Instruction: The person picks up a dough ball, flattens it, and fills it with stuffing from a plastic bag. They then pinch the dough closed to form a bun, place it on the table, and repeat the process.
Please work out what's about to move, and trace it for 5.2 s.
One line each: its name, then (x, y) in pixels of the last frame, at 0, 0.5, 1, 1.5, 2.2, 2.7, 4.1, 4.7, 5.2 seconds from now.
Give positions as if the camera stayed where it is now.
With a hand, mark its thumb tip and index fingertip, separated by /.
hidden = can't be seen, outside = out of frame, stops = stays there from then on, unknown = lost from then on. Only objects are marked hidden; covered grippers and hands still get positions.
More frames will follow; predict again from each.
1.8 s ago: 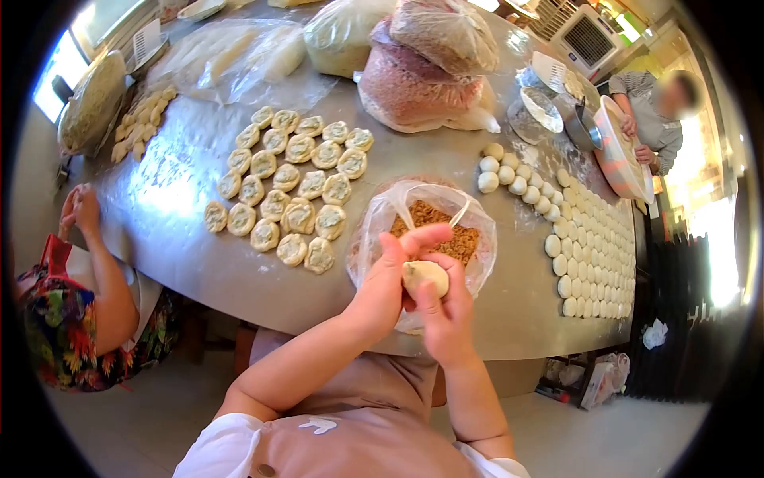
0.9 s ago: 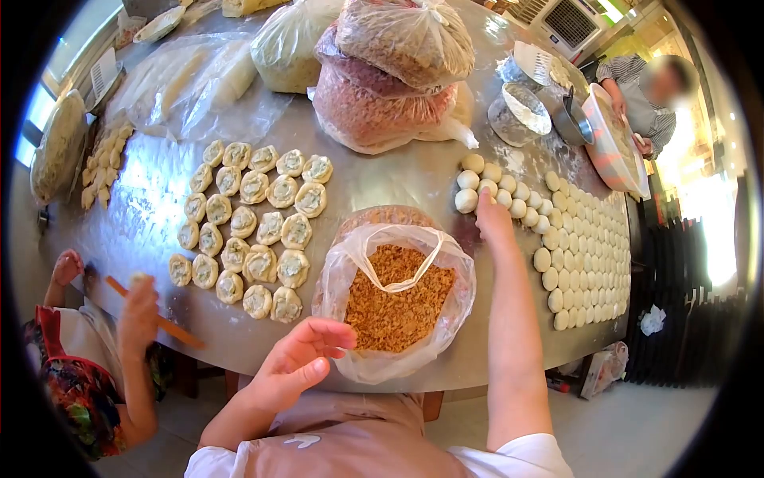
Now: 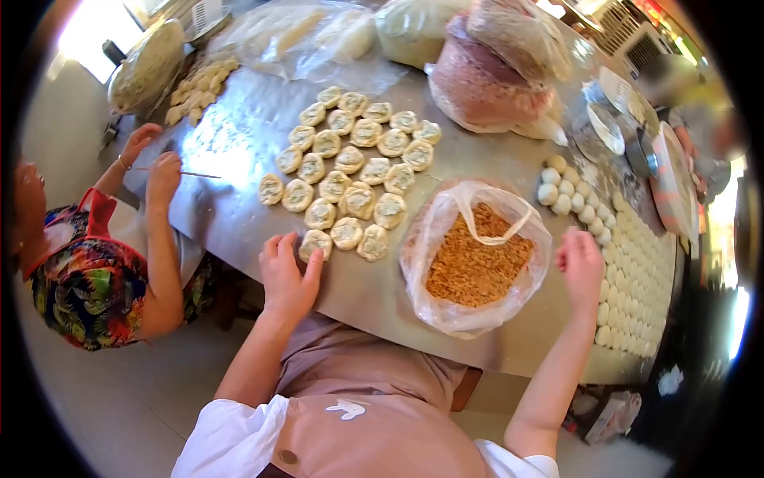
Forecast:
filled dough bun: (315, 246) (349, 277) (467, 291) (473, 280) (480, 273) (486, 278) (484, 281) (489, 294) (494, 306)
left hand: (315, 254)/(294, 237) (360, 280)/(364, 259) (470, 264)/(481, 263) (467, 252)/(486, 249) (481, 254)/(494, 254) (485, 279)/(496, 267) (488, 274)/(500, 264) (494, 306)/(503, 260) (482, 372)/(501, 259)
right hand: (568, 231)/(561, 237) (446, 281)/(461, 267) (491, 267)/(496, 259) (483, 278)/(481, 255) (470, 305)/(503, 249) (471, 294)/(488, 260) (501, 288)/(488, 266) (500, 281)/(485, 245) (470, 289)/(514, 237)

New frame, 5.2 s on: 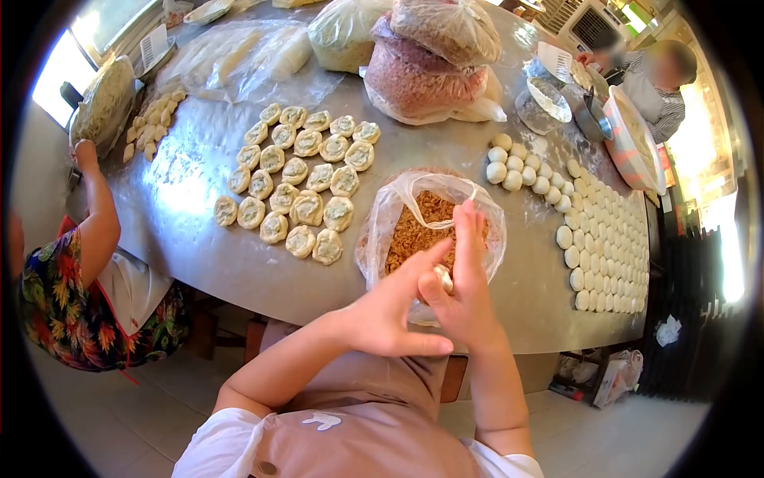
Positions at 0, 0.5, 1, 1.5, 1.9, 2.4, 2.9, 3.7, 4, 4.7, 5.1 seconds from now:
filled dough bun: (442, 280) (437, 284) (432, 289) (416, 292) (395, 285) (395, 290) (401, 279) (545, 229) (532, 198) (525, 192) (525, 192)
left hand: (450, 352)/(447, 236) (438, 337)/(463, 270) (435, 298)/(437, 282) (434, 263)/(441, 288) (363, 218)/(380, 270) (399, 253)/(428, 264) (425, 274)/(436, 277) (413, 281)/(428, 218) (385, 294)/(401, 254) (294, 271)/(300, 259) (248, 259)/(231, 250)
right hand: (419, 270)/(456, 212) (458, 227)/(476, 197) (428, 292)/(439, 280) (506, 285)/(512, 274) (511, 289)/(520, 272) (432, 283)/(393, 272) (454, 275)/(400, 260) (565, 222)/(542, 216) (540, 184)/(526, 205) (543, 191)/(544, 192) (535, 198)/(542, 191)

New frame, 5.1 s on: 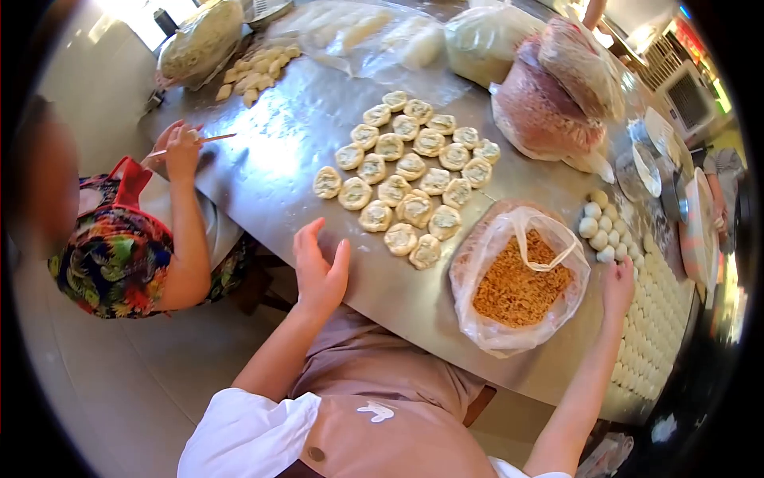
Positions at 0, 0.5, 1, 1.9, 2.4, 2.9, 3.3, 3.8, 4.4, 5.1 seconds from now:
filled dough bun: (376, 216) (382, 220) (487, 303) (518, 284) (516, 283) (526, 295) (527, 299) (534, 292) hidden hidden
left hand: (344, 241)/(327, 226) (387, 227)/(367, 226) (497, 297)/(510, 291) (523, 274)/(533, 270) (526, 271)/(530, 265) (531, 281)/(543, 282) (535, 302)/(544, 292) (533, 299)/(545, 283) (541, 321)/(555, 263) (511, 372)/(561, 310)
right hand: (612, 263)/(620, 258) (532, 312)/(544, 292) (507, 312)/(515, 296) (532, 291)/(532, 273) (535, 308)/(542, 289) (509, 327)/(553, 277) (535, 317)/(538, 290) (560, 293)/(549, 279) (548, 297)/(531, 296) (541, 314)/(579, 266)

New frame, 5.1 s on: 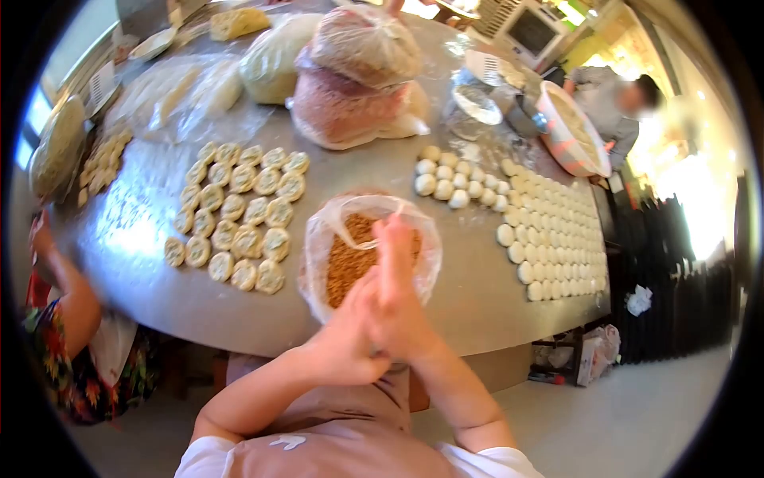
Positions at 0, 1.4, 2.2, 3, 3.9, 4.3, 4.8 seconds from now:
filled dough bun: hidden (359, 326) (349, 289) (477, 244) (473, 205) stops
left hand: (380, 348)/(391, 274) (358, 281)/(362, 318) (330, 255)/(363, 243) (385, 275)/(396, 251) (306, 293)/(317, 281) (200, 288)/(193, 278) (217, 295)/(200, 287)
right hand: (358, 287)/(387, 225) (425, 297)/(428, 283) (378, 281)/(348, 277) (497, 232)/(472, 234) (487, 203)/(480, 215) (492, 209)/(487, 217) (409, 267)/(411, 263)

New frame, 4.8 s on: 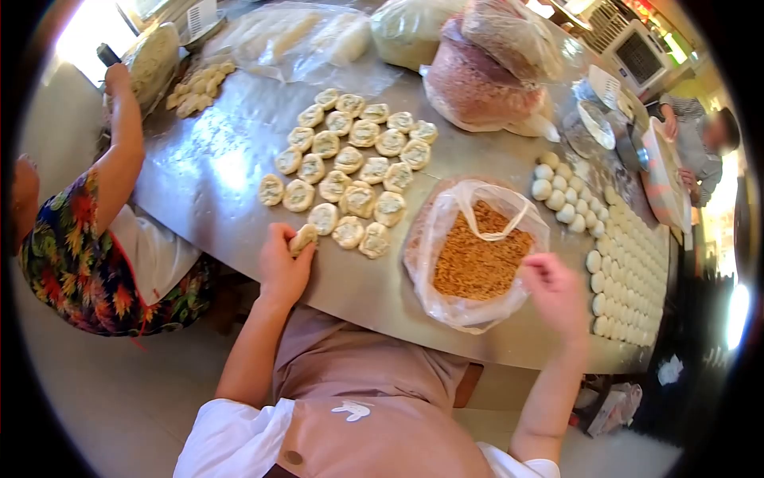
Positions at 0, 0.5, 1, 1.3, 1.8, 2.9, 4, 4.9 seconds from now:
filled dough bun: (303, 239) (447, 284) (481, 270) (476, 261) (475, 253) (492, 270) hidden (482, 291)
left hand: (311, 246)/(294, 234) (455, 278)/(466, 275) (473, 244)/(488, 244) (475, 243)/(487, 241) (486, 250)/(490, 243) (496, 273)/(501, 258) (509, 296)/(515, 244) (472, 232)/(477, 273)
right hand: (525, 270)/(525, 266) (472, 279)/(473, 262) (487, 263)/(484, 246) (486, 264)/(488, 231) (486, 263)/(494, 237) (491, 289)/(494, 260) (502, 265)/(481, 256) (532, 296)/(524, 236)

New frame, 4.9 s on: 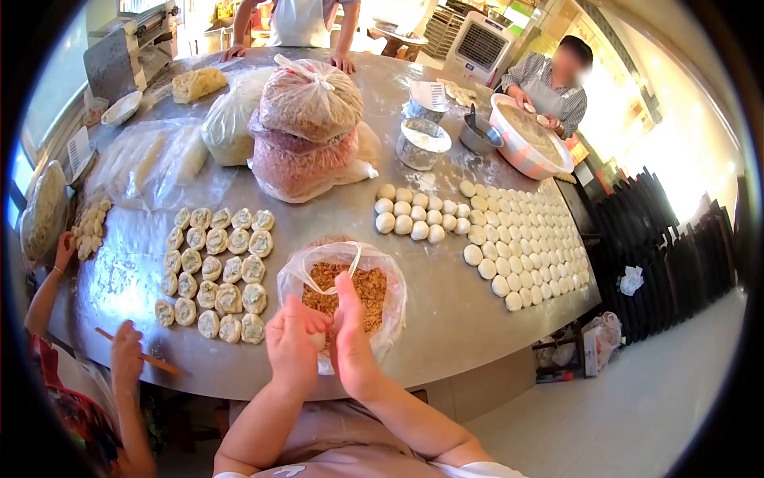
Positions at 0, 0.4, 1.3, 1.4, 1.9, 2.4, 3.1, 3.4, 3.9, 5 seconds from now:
filled dough bun: (316, 339) (306, 332) (295, 344) (295, 344) (370, 328) (451, 236) stops
filled dough bun: hidden hidden (183, 337) (183, 337) (183, 337) (183, 337) (183, 337) (183, 337) (183, 337) (330, 321)
left hand: (289, 298)/(311, 327) (315, 325)/(323, 298) (311, 338)/(332, 335) (296, 326)/(327, 329) (311, 329)/(341, 290) (279, 325)/(296, 302) (209, 339)/(215, 323) (180, 343)/(174, 334) (188, 339)/(174, 334) (319, 301)/(336, 297)
right hand: (351, 329)/(344, 280) (318, 327)/(307, 325) (317, 344)/(302, 329) (323, 341)/(306, 326) (391, 300)/(360, 314) (453, 223)/(453, 247) (441, 267)/(439, 270) (366, 309)/(369, 303) (330, 328)/(334, 308) (337, 310)/(339, 298)

